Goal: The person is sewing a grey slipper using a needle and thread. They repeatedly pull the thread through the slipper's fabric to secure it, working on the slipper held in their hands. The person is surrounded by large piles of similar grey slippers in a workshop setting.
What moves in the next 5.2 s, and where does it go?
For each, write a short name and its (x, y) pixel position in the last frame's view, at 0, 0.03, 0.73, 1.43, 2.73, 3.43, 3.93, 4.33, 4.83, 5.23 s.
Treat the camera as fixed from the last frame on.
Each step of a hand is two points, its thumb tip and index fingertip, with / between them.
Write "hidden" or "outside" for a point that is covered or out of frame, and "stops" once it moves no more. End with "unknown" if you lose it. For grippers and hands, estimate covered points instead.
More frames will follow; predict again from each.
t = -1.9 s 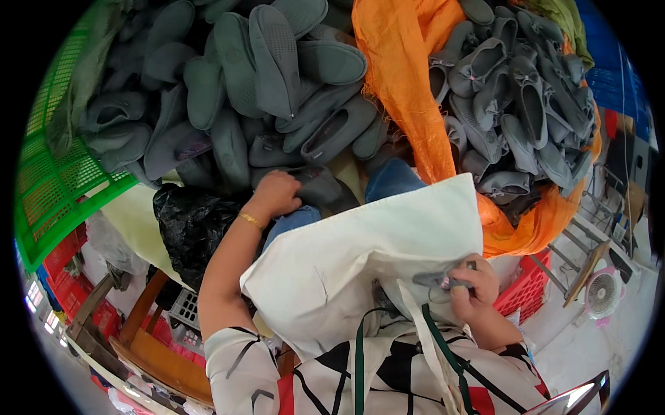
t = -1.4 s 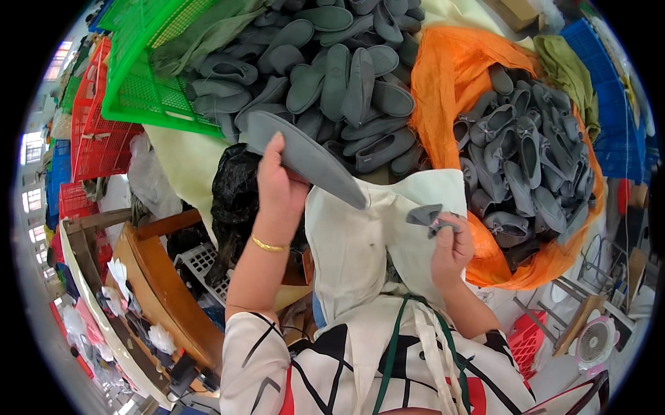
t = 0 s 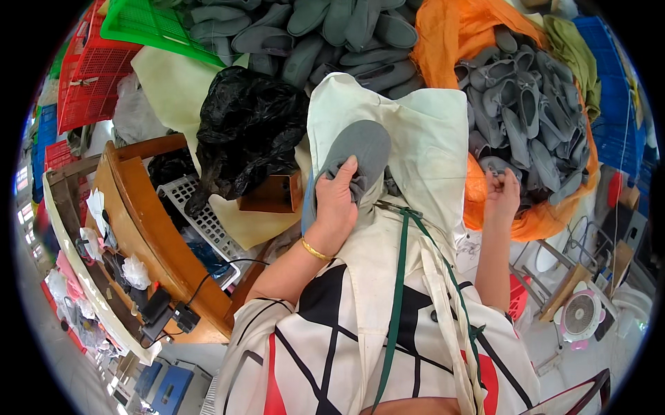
grey slipper: (351, 164) (352, 165) (351, 160) (351, 164) (339, 179) (389, 160) stops
grey fabric bow: (351, 185) (352, 185) (356, 181) (359, 187) (357, 179) (393, 183) (379, 173) (386, 185) stops
sewing needle with thread: (492, 173) (489, 172) (371, 165) (371, 166) (364, 166) (489, 157) (523, 184) (524, 185) (395, 197) (393, 196)
left hand: (352, 158)/(352, 153) (352, 158)/(353, 153) (353, 159)/(353, 158) (359, 167)/(361, 165) (373, 175)/(377, 176) (397, 184)/(393, 177) (396, 175)/(381, 177) (389, 194)/(385, 190) (378, 185)/(385, 189) (378, 185)/(386, 189)
right hand: (506, 171)/(504, 166) (500, 169)/(497, 164) (382, 171)/(377, 166) (379, 171)/(378, 170) (377, 164)/(377, 156) (493, 158)/(490, 164) (526, 185)/(523, 188) (520, 188)/(522, 184) (405, 204)/(400, 198) (403, 204)/(396, 198)

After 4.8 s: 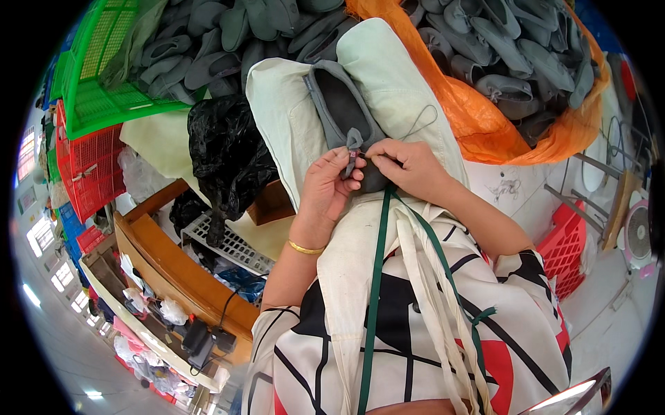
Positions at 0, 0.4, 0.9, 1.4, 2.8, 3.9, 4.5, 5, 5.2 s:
grey slipper: (346, 122) (346, 122) (346, 122) (346, 122) (343, 139) stops
grey fabric bow: (352, 153) (352, 153) (362, 146) (370, 151) (343, 168) (368, 181) (370, 189) stops
sewing needle with thread: (365, 157) (364, 157) (370, 157) (376, 158) (354, 147) (590, 114) (371, 175) stops
left hand: (342, 151)/(353, 152) (343, 151)/(354, 152) (349, 156)/(354, 152) (363, 162)/(362, 158) (353, 167)/(351, 163) (360, 187)/(360, 177) (358, 198)/(362, 189) stops
right hand: (379, 161)/(372, 156) (378, 161)/(369, 157) (380, 163)/(374, 160) (378, 162)/(376, 163) (359, 149)/(363, 149) (596, 115)/(587, 109) (383, 177)/(378, 172) stops

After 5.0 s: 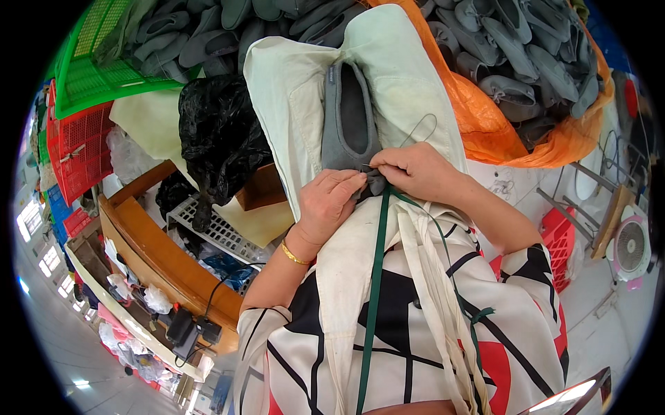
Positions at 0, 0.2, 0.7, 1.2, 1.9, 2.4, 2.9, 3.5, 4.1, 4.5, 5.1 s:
sewing needle with thread: (370, 166) (369, 166) (363, 166) (346, 164) (485, 34) (369, 162) (371, 173) (366, 170) (363, 171) (359, 167) (334, 115)
right hand: (385, 169)/(378, 166) (384, 169)/(378, 165) (372, 165)/(372, 162) (357, 163)/(359, 159) (489, 45)/(480, 50) (381, 165)/(379, 163) (386, 183)/(385, 179) (381, 185)/(383, 179) (371, 175)/(378, 170) (364, 167)/(368, 166) (337, 118)/(345, 119)

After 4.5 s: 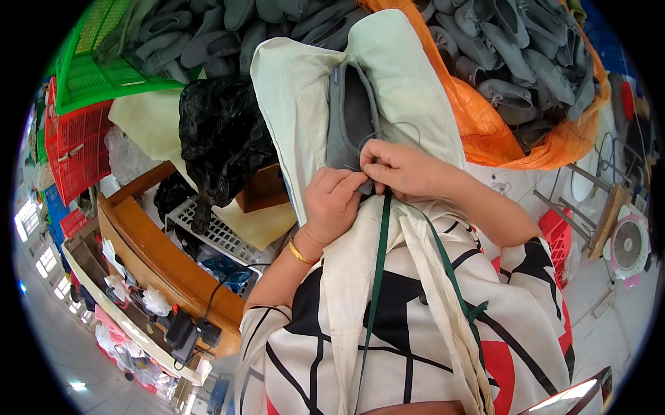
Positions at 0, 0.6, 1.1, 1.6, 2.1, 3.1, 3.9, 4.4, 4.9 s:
grey slipper: (353, 124) (346, 136) (356, 131) (353, 130) (352, 133) (294, 161) (312, 150) (306, 149) (306, 146)
grey fabric bow: (367, 185) (376, 177) (372, 174) (368, 175) (370, 168) (284, 128) (297, 120) (304, 125) (309, 130)
sewing needle with thread: (363, 168) (339, 116) (516, 47) (360, 148) (360, 112) (418, 94) (327, 87) (309, 94) (308, 101)
left hand: (358, 186)/(364, 177) (357, 188)/(364, 177) (357, 180)/(361, 168) (351, 179)/(358, 168) (358, 175)/(355, 167) (272, 97)/(271, 84) (298, 150)/(275, 132) (297, 134)/(286, 125) (300, 138)/(291, 129)
right hand: (368, 168)/(371, 167) (343, 119)/(350, 120) (506, 61)/(503, 59) (381, 161)/(383, 158) (363, 117)/(378, 123) (422, 100)/(426, 95) (335, 99)/(334, 86) (317, 129)/(307, 112) (316, 130)/(309, 116)

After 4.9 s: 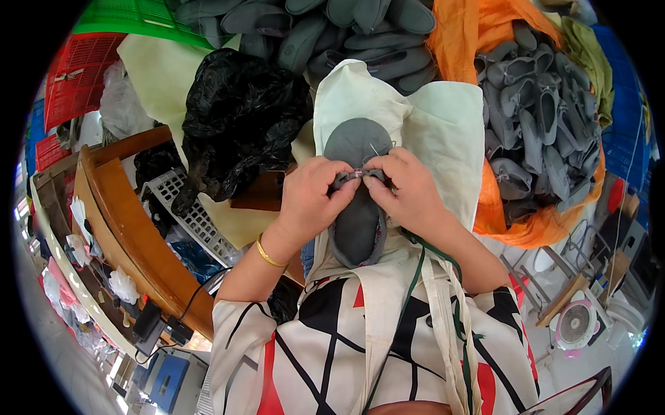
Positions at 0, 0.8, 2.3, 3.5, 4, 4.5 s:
grey slipper: (357, 195) (358, 192) (363, 205) (372, 200) (365, 198) (362, 203)
grey fabric bow: (359, 174) (357, 158) (372, 161) (341, 153) (331, 158) (329, 163)
sewing needle with thread: (374, 150) (477, 182) (395, 228) (469, 317) (381, 197) (355, 175)
left hand: (353, 183)/(347, 172) (352, 156)/(347, 160) (358, 173)/(361, 149) (364, 164)/(329, 162) (342, 160)/(334, 158) (338, 162)/(335, 157)
right hand: (372, 183)/(370, 167) (477, 183)/(477, 182) (447, 214)/(430, 233) (462, 313)/(465, 316) (396, 211)/(388, 210) (368, 188)/(366, 188)

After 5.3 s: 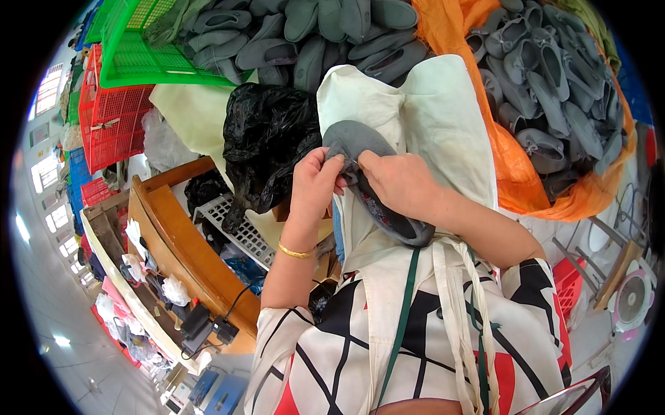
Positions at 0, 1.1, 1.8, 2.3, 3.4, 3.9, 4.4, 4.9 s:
grey slipper: (374, 192) (375, 190) (382, 192) (380, 187) (376, 184) (380, 186) (378, 165) (400, 217)
grey fabric bow: (343, 166) (345, 168) (348, 166) (346, 160) (344, 158) (349, 155) (378, 165) (410, 178)
sewing needle with thread: (356, 161) (355, 161) (343, 151) (369, 133) (383, 120) (369, 97) (403, 164) (459, 204)
left hand: (340, 156)/(344, 156) (340, 157)/(348, 159) (345, 156)/(349, 160) (330, 160)/(333, 176) (352, 169)/(343, 139) (352, 162)/(348, 139) (371, 131)/(386, 110) (414, 180)/(423, 162)
right hand: (369, 171)/(372, 168) (372, 174)/(369, 167) (355, 153)/(356, 148) (367, 113)/(364, 130) (389, 131)/(386, 119) (376, 100)/(376, 124) (414, 171)/(414, 192) (463, 210)/(465, 207)

